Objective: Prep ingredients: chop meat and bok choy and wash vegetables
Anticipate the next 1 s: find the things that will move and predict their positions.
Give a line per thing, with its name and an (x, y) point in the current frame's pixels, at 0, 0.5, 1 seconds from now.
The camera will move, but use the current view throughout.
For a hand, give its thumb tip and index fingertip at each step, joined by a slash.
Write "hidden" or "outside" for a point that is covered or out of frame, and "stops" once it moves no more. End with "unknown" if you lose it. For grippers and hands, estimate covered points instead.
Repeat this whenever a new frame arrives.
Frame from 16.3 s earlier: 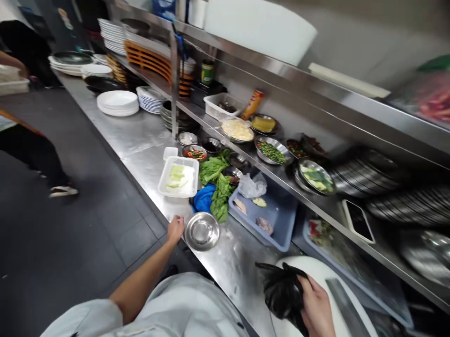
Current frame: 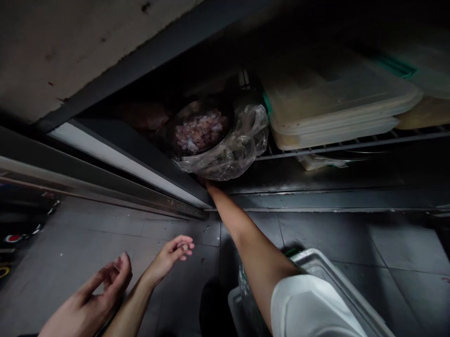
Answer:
left hand: (130, 274)/(124, 250) (128, 283)/(135, 263) (210, 228)/(210, 225)

